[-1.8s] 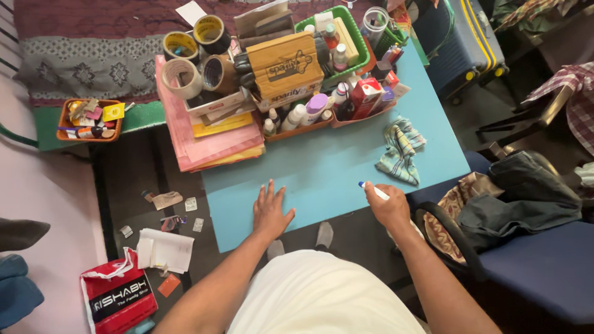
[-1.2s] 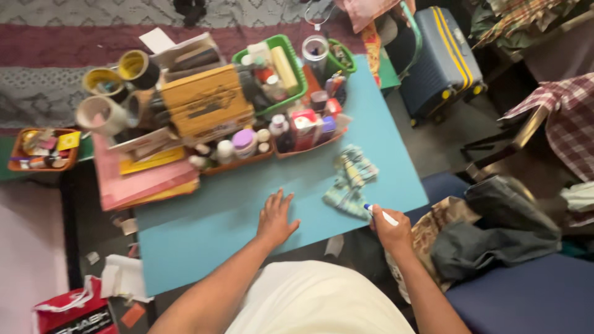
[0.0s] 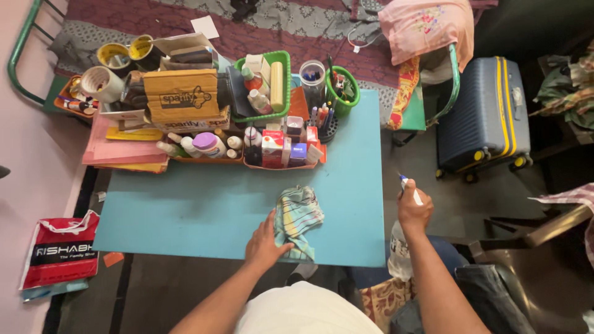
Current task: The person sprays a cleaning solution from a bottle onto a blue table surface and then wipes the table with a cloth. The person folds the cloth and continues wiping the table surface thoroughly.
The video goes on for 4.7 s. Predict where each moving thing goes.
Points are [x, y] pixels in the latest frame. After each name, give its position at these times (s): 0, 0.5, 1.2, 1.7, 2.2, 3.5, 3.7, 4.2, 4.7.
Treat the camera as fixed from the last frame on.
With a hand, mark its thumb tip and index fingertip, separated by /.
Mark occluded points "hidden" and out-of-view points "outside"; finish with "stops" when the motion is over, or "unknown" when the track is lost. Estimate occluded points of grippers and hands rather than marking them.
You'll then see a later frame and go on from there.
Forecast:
clear spray bottle with white and blue trigger: [402, 236] [384, 298] outside outside outside outside outside outside [244, 308]
light blue and yellow striped cloth: [298, 220] [272, 239] [154, 328] [140, 332] [153, 313] [165, 295] [176, 289] [175, 280] [143, 268]
left hand: [287, 244]/[271, 210] [240, 244]/[250, 245] [119, 311]/[137, 301] [104, 317]/[120, 310] [125, 295]/[132, 292] [138, 278]/[143, 272] [152, 269]/[157, 264] [150, 262]/[155, 256] [125, 254]/[120, 249]
right hand: [410, 180]/[400, 196] [398, 243]/[384, 254] [253, 277]/[255, 288] [254, 292]/[266, 291] [330, 299]/[331, 310] [296, 287]/[303, 291] [323, 289]/[328, 294] [282, 281]/[291, 283] [206, 263]/[222, 263]

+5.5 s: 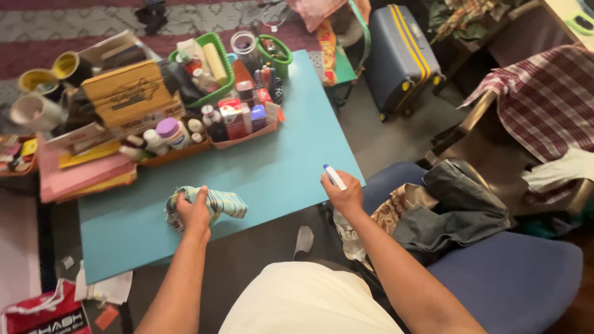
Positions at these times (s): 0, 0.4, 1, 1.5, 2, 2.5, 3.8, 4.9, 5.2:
clear spray bottle with white and blue trigger: [345, 221] [362, 193] [357, 147] [353, 154] [336, 213] [256, 251] [248, 274] [302, 206] [303, 225]
light blue and yellow striped cloth: [212, 204] [227, 187] [227, 177] [221, 181] [193, 208] [127, 277] [124, 282] [177, 252] [171, 253]
left hand: [205, 188]/[197, 188] [222, 170]/[214, 171] [225, 159]/[214, 161] [216, 169]/[205, 172] [177, 209]/[169, 209] [95, 295]/[94, 291] [100, 270]/[111, 264] [163, 239]/[164, 239] [158, 241]/[154, 239]
right hand: [323, 175]/[329, 181] [347, 144]/[349, 154] [338, 100]/[340, 113] [330, 108]/[333, 118] [307, 171]/[311, 180] [211, 220]/[224, 220] [195, 232]/[219, 245] [262, 173]/[275, 189] [270, 191]/[276, 204]

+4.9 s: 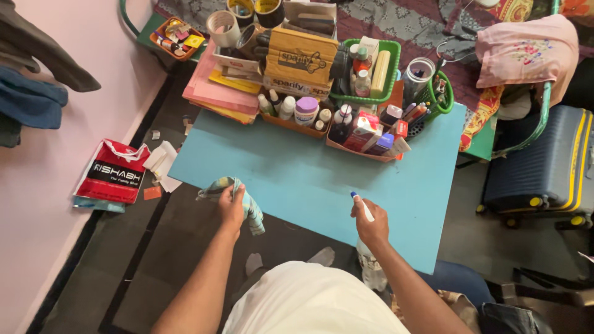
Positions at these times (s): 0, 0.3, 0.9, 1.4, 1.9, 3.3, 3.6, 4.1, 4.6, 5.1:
clear spray bottle with white and blue trigger: [369, 249] [359, 266] outside outside outside outside outside [207, 312] [200, 311] outside
light blue and yellow striped cloth: [243, 202] [239, 200] [184, 231] [156, 245] [145, 240] [256, 240] [220, 226] [127, 241] [112, 232] [174, 220]
left hand: [242, 186]/[241, 185] [237, 185]/[234, 180] [179, 214]/[182, 206] [151, 227]/[153, 217] [143, 225]/[143, 216] [256, 221]/[257, 212] [208, 208]/[210, 200] [116, 223]/[117, 216] [102, 214]/[102, 207] [170, 201]/[172, 192]
right hand: [356, 196]/[354, 215] [352, 216]/[347, 229] [268, 302]/[268, 311] [182, 309]/[193, 314] [199, 295]/[208, 302] [394, 332]/outside [316, 278]/[307, 287] [214, 247]/[217, 260] [212, 243]/[212, 256] [278, 271]/[271, 278]

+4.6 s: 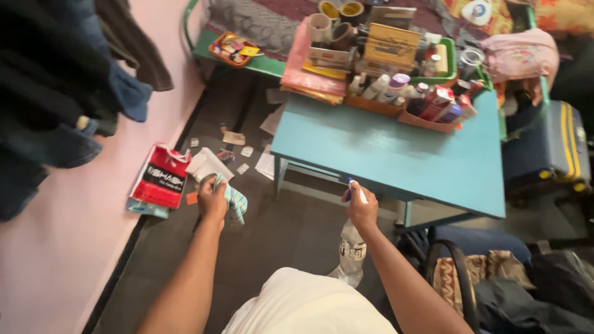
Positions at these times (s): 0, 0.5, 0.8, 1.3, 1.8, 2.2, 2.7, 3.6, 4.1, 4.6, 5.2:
clear spray bottle with white and blue trigger: [353, 239] [398, 258] [432, 259] [466, 248] [494, 226] [541, 164] [526, 126] [522, 94] [515, 98] stops
light blue and yellow striped cloth: [231, 199] [291, 182] [319, 176] [361, 176] [407, 151] [447, 142] [444, 137] [452, 132] [461, 132] [424, 162] [417, 148]
left hand: [225, 181]/[220, 178] [289, 164]/[287, 158] [320, 157]/[318, 151] [360, 153]/[355, 149] [412, 131]/[407, 128] [451, 127]/[448, 127] [447, 117]/[444, 119] [454, 116]/[450, 116] [467, 119]/[463, 118] [435, 137]/[426, 140] [416, 146]/[408, 144]
right hand: [354, 182]/[346, 199] [412, 199]/[398, 213] [454, 207]/[437, 220] [479, 196]/[464, 210] [506, 177]/[489, 188] [557, 141]/[548, 143] [546, 94]/[546, 100] [524, 91]/[544, 80] [513, 139]/[517, 139] [432, 156]/[431, 152] [428, 153]/[428, 148]

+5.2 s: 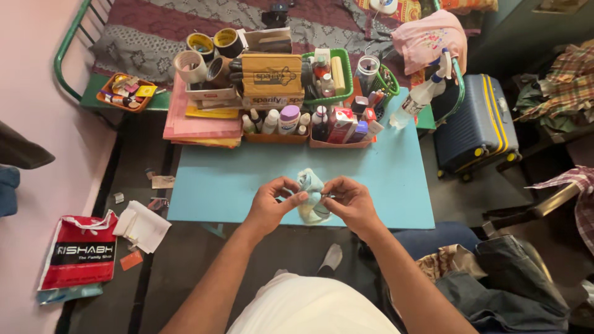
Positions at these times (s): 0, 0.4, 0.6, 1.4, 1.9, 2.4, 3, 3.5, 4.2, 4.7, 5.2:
light blue and yellow striped cloth: [312, 197] [310, 204] [310, 195] [319, 193] [345, 188] [359, 184] [355, 184] [353, 172] [329, 179] [309, 201] [309, 199]
left hand: [306, 198]/[301, 194] [310, 210]/[302, 207] [267, 182]/[260, 187] [195, 182]/[188, 177] [210, 187]/[214, 189] [227, 186]/[217, 189] [223, 174]/[214, 176] [218, 168]/[206, 168] [182, 155]/[177, 155] [171, 159]/[171, 158] [167, 175]/[159, 177]
right hand: [324, 200]/[324, 193] [324, 195]/[324, 196] [368, 173]/[366, 174] [464, 163]/[459, 158] [488, 160]/[487, 155] [494, 164]/[495, 158] [499, 162]/[488, 156] [498, 161]/[499, 157] [492, 157]/[492, 161] [439, 191]/[433, 168] [446, 211]/[456, 209]

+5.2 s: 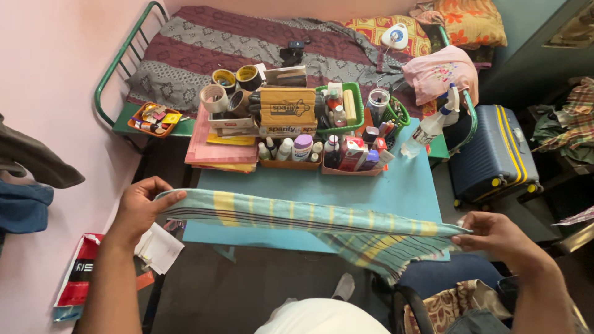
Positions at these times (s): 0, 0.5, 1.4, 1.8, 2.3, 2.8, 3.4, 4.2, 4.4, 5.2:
light blue and yellow striped cloth: [316, 223] [319, 224] [308, 230] [306, 226] [330, 226] [344, 229] [352, 200] [368, 168] [344, 205] [327, 243]
left hand: [182, 195]/[175, 197] [190, 197]/[189, 199] [325, 206]/[329, 196] [322, 212]/[329, 200] [297, 226]/[282, 207] [291, 227]/[288, 224] [276, 177]/[273, 169] [289, 157]/[288, 152] [281, 224]/[280, 219] [275, 287]/[274, 284]
right hand: [453, 240]/[464, 238] [453, 214]/[452, 216] [339, 204]/[335, 200] [333, 213]/[331, 204] [362, 202]/[357, 200] [395, 200]/[389, 197] [423, 190]/[420, 186] [444, 158]/[442, 156] [415, 220]/[413, 220] [385, 275]/[387, 281]

